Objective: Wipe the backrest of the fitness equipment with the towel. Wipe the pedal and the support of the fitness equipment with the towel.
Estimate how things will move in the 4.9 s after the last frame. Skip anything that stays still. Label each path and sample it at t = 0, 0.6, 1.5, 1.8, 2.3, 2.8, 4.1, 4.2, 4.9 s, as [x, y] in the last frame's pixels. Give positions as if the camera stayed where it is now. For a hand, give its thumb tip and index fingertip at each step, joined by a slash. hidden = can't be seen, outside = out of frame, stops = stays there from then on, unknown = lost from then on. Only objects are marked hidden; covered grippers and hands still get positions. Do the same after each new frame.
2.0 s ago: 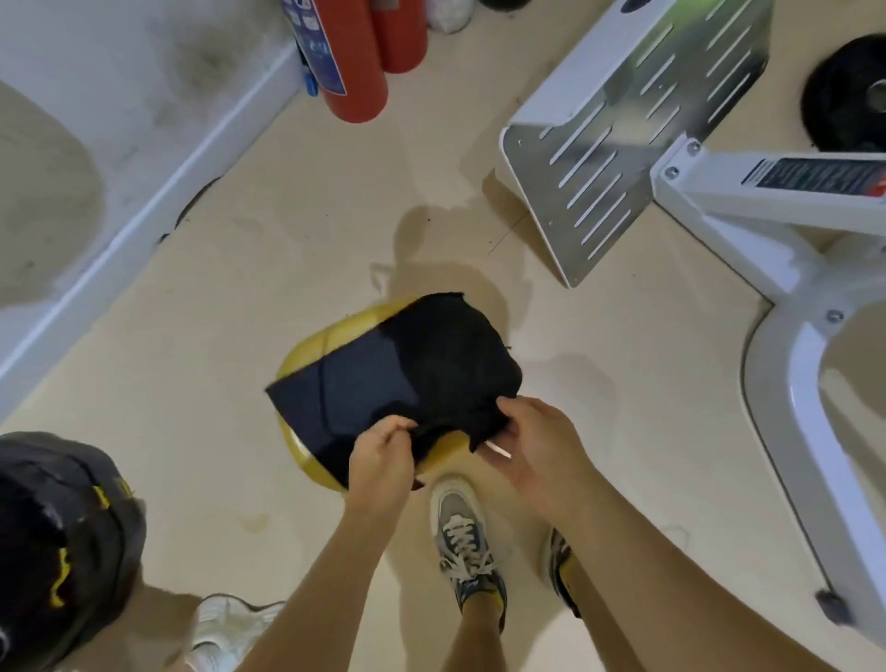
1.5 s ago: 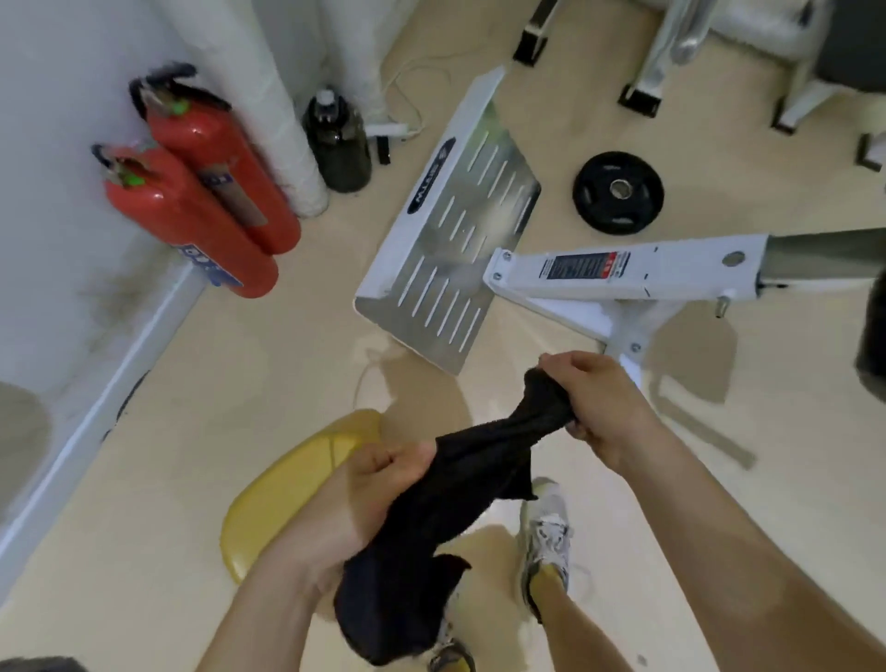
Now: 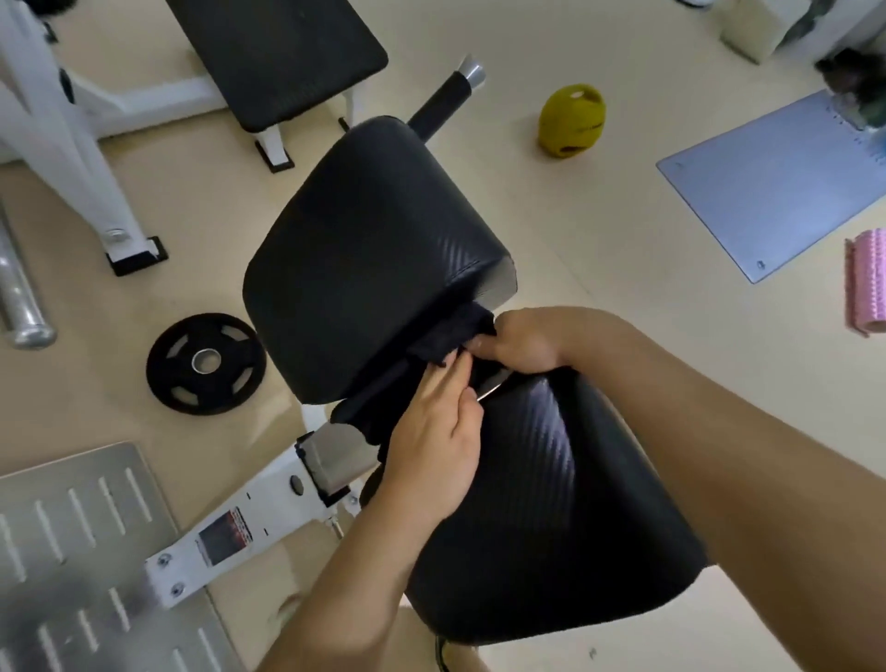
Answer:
black towel: [432, 353] [484, 322] [393, 399] [321, 442] [293, 484] [299, 472] [197, 554] [198, 553] [195, 577]
left hand: [466, 382]/[468, 336] [486, 363]/[497, 329] [362, 454]/[362, 441] [326, 467]/[326, 455] [284, 525]/[264, 479] [278, 482]/[262, 456] [202, 596]/[189, 576] [204, 614]/[187, 589] [170, 597]/[161, 570]
right hand: [465, 329]/[490, 347] [466, 325]/[486, 359] [398, 452]/[392, 386] [328, 493]/[316, 435] [282, 524]/[284, 488] [261, 527]/[266, 490] [187, 600]/[160, 577] [184, 606]/[148, 582] unknown

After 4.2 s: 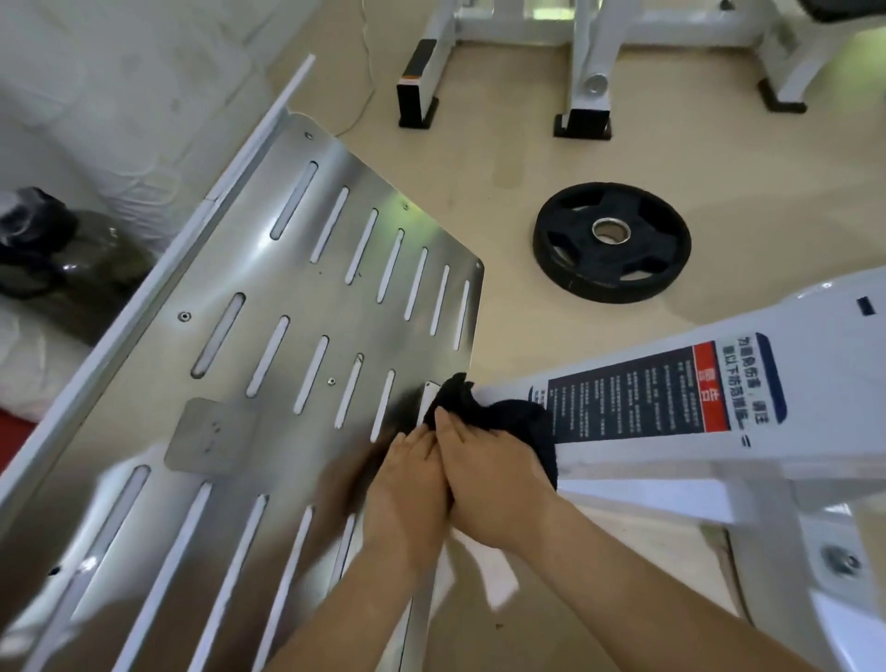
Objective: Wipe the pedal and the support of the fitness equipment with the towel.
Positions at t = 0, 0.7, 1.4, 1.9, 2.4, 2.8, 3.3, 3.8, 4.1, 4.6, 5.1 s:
black towel: [498, 420] [471, 451] [455, 472] [457, 535] [580, 559] [608, 490] [720, 480] [739, 503] [664, 496] [678, 501] [697, 500]
left hand: [435, 518]/[438, 463] [437, 444]/[436, 406] [478, 385]/[483, 367] [459, 474]/[460, 459] [542, 524]/[522, 549] [608, 584]/[595, 524] [694, 517]/[698, 451] [666, 562]/[698, 502] [597, 562]/[617, 505] [616, 565]/[637, 488] [682, 526]/[677, 465]

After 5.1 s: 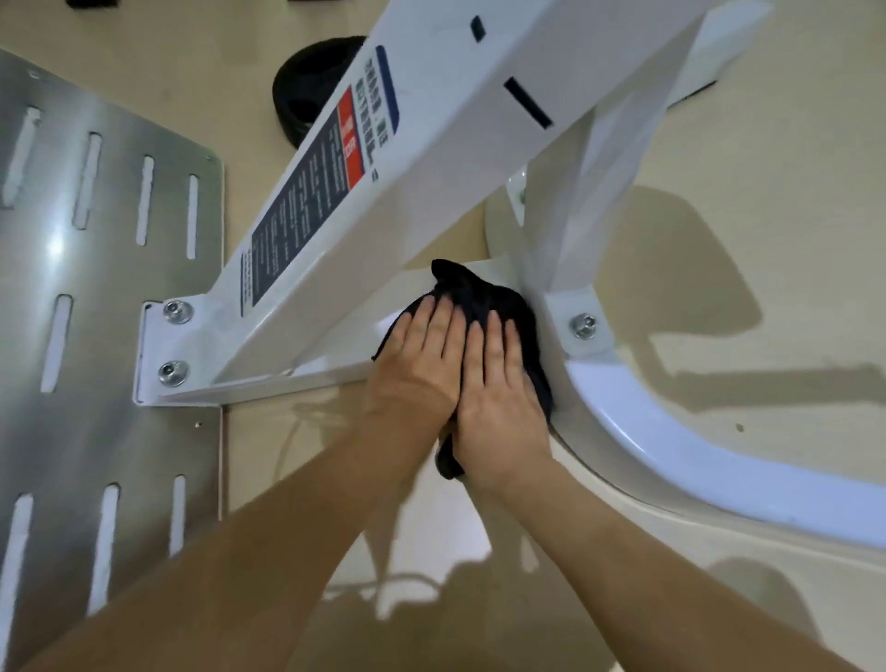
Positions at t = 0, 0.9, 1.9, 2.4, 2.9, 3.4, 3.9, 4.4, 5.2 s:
black towel: [473, 326] [583, 410] [727, 377] [533, 385] [766, 546] [694, 529] [609, 452] [784, 586] outside
left hand: [457, 352]/[452, 300] [466, 468]/[466, 404] [723, 379]/[654, 399] [574, 450]/[571, 387] [640, 532]/[660, 512] [652, 550]/[692, 494] [603, 469]/[616, 417] outside/[849, 489] outside
right hand: [460, 413]/[488, 336] [683, 355]/[666, 371] [804, 263]/[758, 256] [555, 375]/[603, 312] [779, 564]/[796, 492] [681, 536]/[716, 461] [599, 446]/[634, 381] [804, 576]/[843, 435] outside

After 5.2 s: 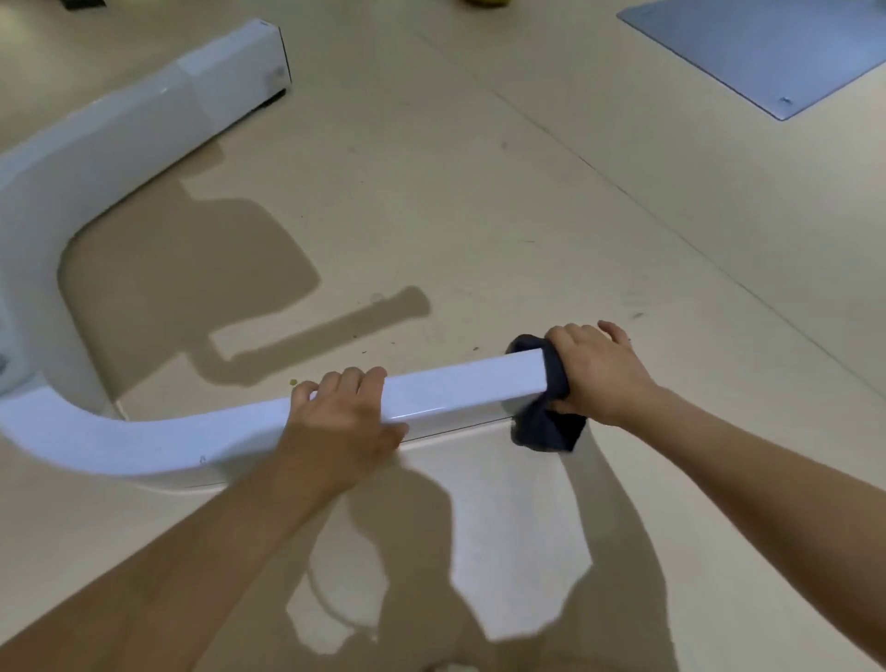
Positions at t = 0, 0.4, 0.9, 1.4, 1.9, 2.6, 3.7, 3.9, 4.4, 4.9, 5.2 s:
black towel: [551, 399] [446, 423] [332, 462] [551, 397] [516, 392] [82, 395] outside outside outside hidden outside
left hand: [402, 434]/[373, 397] [415, 400]/[406, 372] [295, 358]/[318, 322] [441, 394]/[432, 359] [401, 419]/[407, 362] outside/[23, 439] outside outside outside unknown
right hand: [549, 406]/[554, 354] [441, 421]/[457, 371] [298, 399]/[302, 399] [500, 334]/[533, 368] [467, 345]/[476, 364] [66, 455]/[80, 404] outside outside outside outside outside

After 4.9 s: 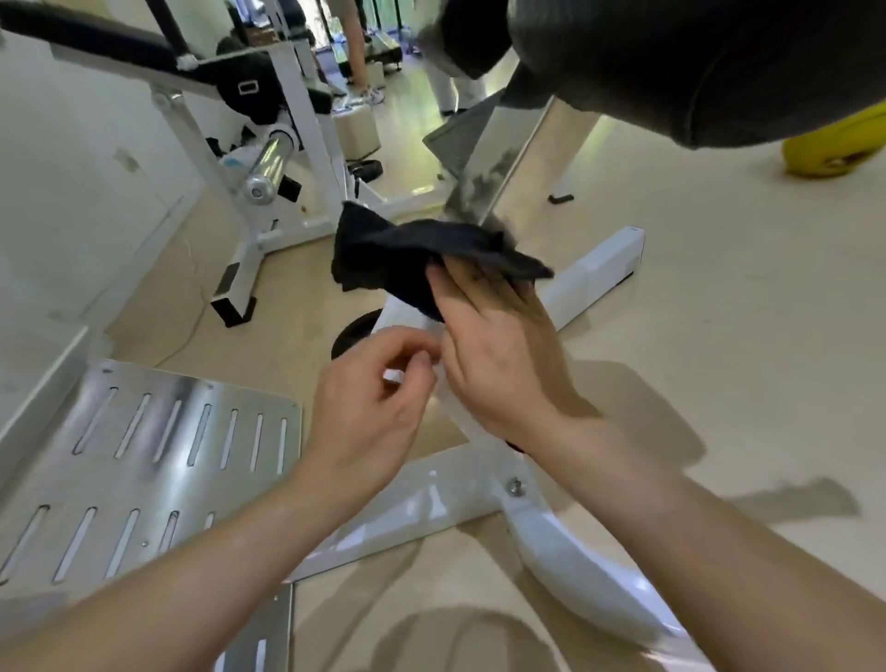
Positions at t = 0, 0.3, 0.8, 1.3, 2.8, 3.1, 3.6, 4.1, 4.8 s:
black towel: [422, 259] [467, 308] [388, 408] [334, 450] [274, 545] outside outside outside [307, 595]
left hand: [425, 353]/[454, 352] [383, 298]/[409, 273] [331, 366]/[354, 355] [307, 429]/[300, 397] [271, 629]/[278, 575] outside outside outside [299, 625]/[303, 593]
right hand: [450, 314]/[430, 271] [399, 289]/[406, 289] [337, 370]/[361, 374] [299, 388]/[308, 398] [277, 650]/[275, 586] outside outside outside [307, 641]/[303, 612]

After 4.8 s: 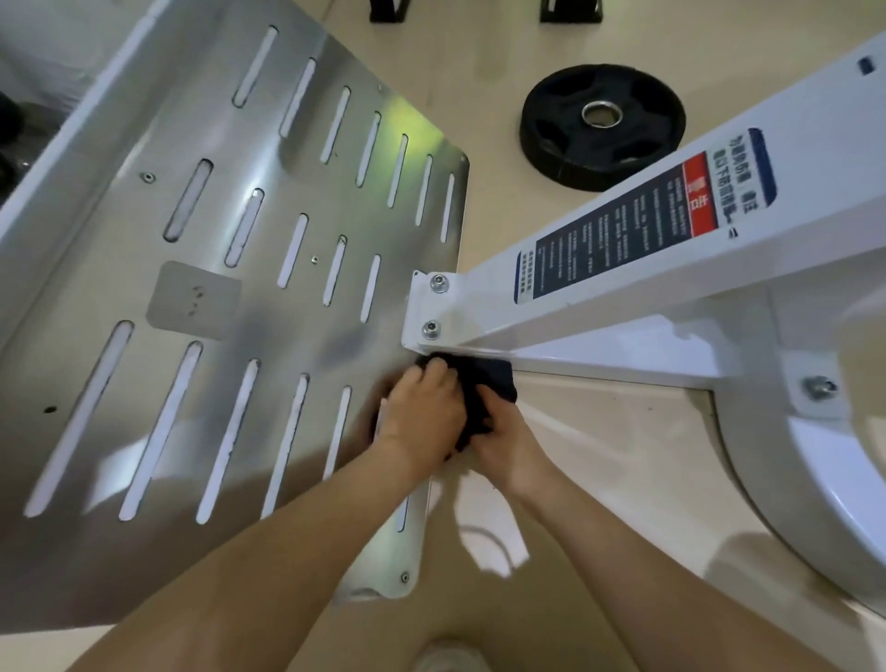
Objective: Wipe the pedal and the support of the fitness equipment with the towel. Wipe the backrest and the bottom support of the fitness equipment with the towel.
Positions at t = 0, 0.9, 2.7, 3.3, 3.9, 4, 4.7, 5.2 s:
black towel: [471, 388] [453, 285] hidden hidden hidden hidden hidden hidden
left hand: [454, 411]/[458, 381] [470, 276]/[471, 275] unknown
right hand: [476, 436]/[463, 401] [494, 394]/[475, 360] unknown

